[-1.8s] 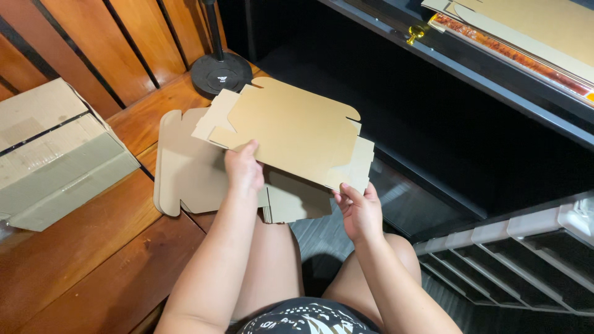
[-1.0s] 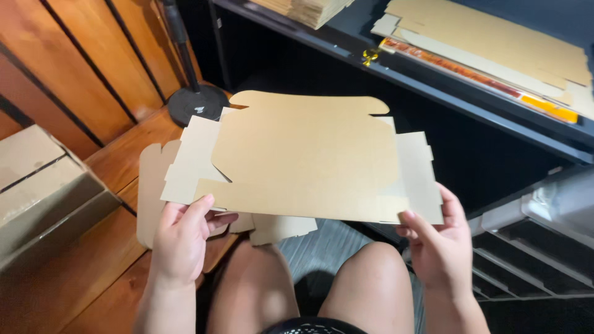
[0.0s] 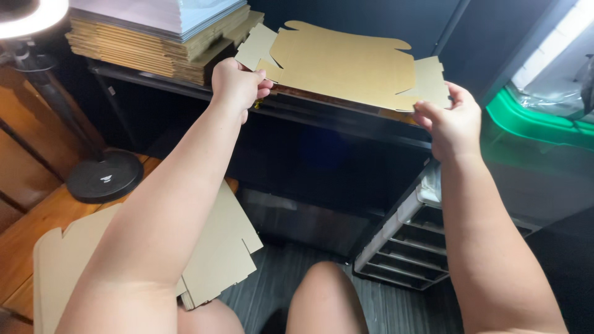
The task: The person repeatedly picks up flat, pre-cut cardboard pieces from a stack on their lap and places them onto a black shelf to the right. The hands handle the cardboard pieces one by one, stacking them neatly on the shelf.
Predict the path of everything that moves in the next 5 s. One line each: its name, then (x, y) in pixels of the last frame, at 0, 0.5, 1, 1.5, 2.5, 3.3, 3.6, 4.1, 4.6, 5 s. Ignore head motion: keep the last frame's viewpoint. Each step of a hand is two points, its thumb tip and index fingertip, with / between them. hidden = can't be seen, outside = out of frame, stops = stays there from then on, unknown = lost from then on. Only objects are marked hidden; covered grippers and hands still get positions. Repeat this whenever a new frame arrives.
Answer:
flat die-cut cardboard box blank: (343, 69) (347, 68) (346, 75) (345, 76) (279, 80) stops
flat die-cut cardboard box blank: (181, 250) (181, 250) (181, 250) (181, 250) (181, 250) (181, 250) (181, 250) (181, 250) (181, 250) (117, 257)
left hand: (260, 72)/(258, 72) (274, 73)/(267, 71) (280, 77)/(269, 79) (276, 80)/(245, 68) (102, 291)/(98, 273) (53, 312)/(59, 287) (54, 303)/(51, 301) outside outside outside
right hand: (418, 103)/(436, 82) (416, 97)/(441, 78) (415, 103)/(439, 84) (408, 106)/(439, 83) (318, 233)/(305, 209) (312, 229)/(303, 245) (313, 235)/(302, 241) (290, 233)/(288, 225) (254, 235)/(259, 228) (247, 237)/(247, 234)

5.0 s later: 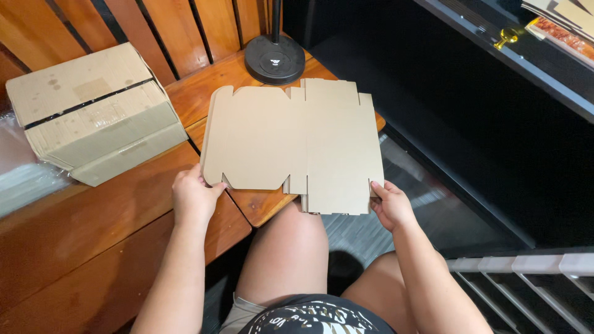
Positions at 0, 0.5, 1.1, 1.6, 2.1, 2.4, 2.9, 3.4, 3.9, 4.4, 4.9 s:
flat die-cut cardboard box blank: (295, 144) (298, 138) (301, 136) (300, 136) (300, 135) (301, 135) (307, 135) (329, 136) (338, 135) (329, 133) (301, 136)
left hand: (222, 188)/(196, 166) (228, 181)/(205, 165) (227, 179)/(207, 165) (216, 164)/(206, 163) (216, 165)/(207, 157) (218, 165)/(208, 156) (224, 162)/(211, 155) (244, 169)/(235, 143) (250, 173)/(241, 148) stops
right hand: (371, 181)/(369, 178) (373, 176)/(379, 173) (375, 178)/(386, 174) (380, 174)/(389, 171) (387, 173)/(390, 171) (389, 175)/(389, 171) (395, 171)/(398, 163) (420, 174)/(423, 165) (438, 160)/(428, 152) (390, 144)/(358, 135) (334, 166)/(347, 152)

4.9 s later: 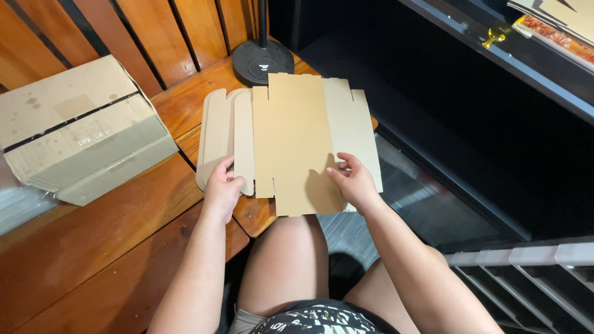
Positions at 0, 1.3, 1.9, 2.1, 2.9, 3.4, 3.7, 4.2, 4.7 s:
flat die-cut cardboard box blank: (292, 144) (314, 165) (323, 135) (317, 124) (310, 131) (325, 135) (373, 123) (564, 59) outside
left hand: (239, 183)/(230, 159) (271, 152)/(265, 144) (289, 132)/(275, 127) (286, 129)/(271, 131) (273, 134)/(251, 125) (254, 174)/(248, 144) (283, 162)/(278, 126) (476, 92)/(486, 38) outside
right hand: (328, 171)/(340, 156) (366, 190)/(362, 174) (393, 180)/(382, 170) (389, 187)/(386, 181) (349, 186)/(369, 159) (381, 200)/(402, 165) (441, 212)/(473, 173) outside outside

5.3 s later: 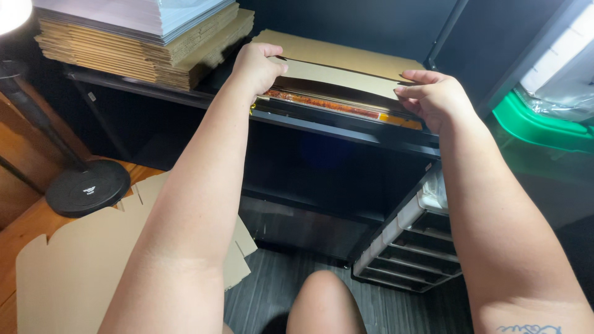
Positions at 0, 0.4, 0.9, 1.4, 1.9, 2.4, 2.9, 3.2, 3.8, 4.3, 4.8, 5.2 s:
flat die-cut cardboard box blank: (343, 65) (343, 72) (342, 72) (341, 73) (334, 78) stops
left hand: (284, 69)/(281, 49) (285, 78)/(274, 60) (284, 79)/(268, 62) (285, 81)/(267, 64) (270, 70)/(260, 59) (141, 232)/(129, 224) outside outside outside outside stops
right hand: (397, 92)/(402, 74) (395, 100)/(404, 79) (395, 105)/(407, 82) (396, 106)/(407, 85) (406, 87)/(417, 74) (322, 163)/(327, 155) (262, 244)/(264, 234) (254, 250)/(256, 241) stops

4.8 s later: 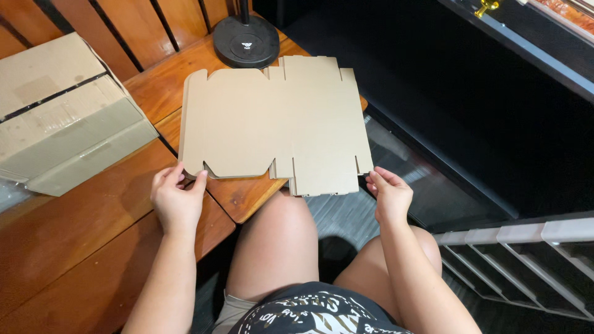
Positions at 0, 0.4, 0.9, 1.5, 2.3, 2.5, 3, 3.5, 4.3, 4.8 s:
flat die-cut cardboard box blank: (277, 125) (277, 125) (278, 123) (278, 121) (282, 123) (280, 124) (281, 125) (289, 123) (347, 103) (346, 127)
left hand: (202, 175)/(178, 163) (202, 174)/(179, 162) (202, 168)/(184, 160) (192, 157)/(179, 154) (185, 158)/(181, 155) (189, 156)/(185, 153) (195, 157)/(199, 159) (220, 140)/(210, 135) (332, 175)/(332, 157) (306, 153)/(297, 144)
right hand: (371, 172)/(377, 168) (370, 171)/(375, 169) (369, 170)/(375, 168) (369, 157)/(382, 156) (384, 162)/(383, 158) (382, 159)/(379, 161) (352, 173)/(370, 155) (350, 176)/(356, 166) (353, 179)/(360, 174) (352, 179)/(361, 168)

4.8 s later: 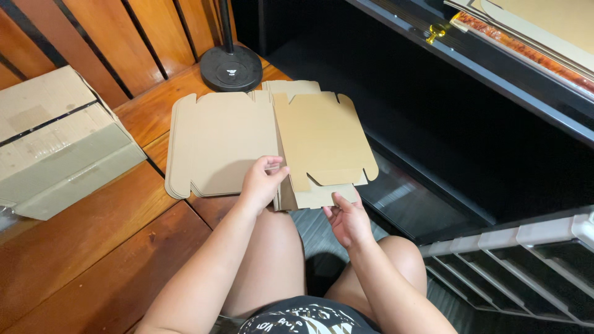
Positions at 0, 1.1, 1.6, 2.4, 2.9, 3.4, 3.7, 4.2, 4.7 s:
flat die-cut cardboard box blank: (323, 144) (287, 122) (286, 127) (372, 126) (586, 47) outside outside (590, 26) (588, 25)
left hand: (289, 169)/(281, 161) (293, 138)/(279, 137) (268, 132)/(262, 136) (255, 141)/(250, 187) (413, 31)/(409, 32) outside outside outside/(454, 3) (474, 1)/(442, 3)
right hand: (334, 192)/(343, 182) (337, 188)/(339, 181) (335, 185)/(345, 178) (471, 208)/(480, 187) outside outside outside outside outside

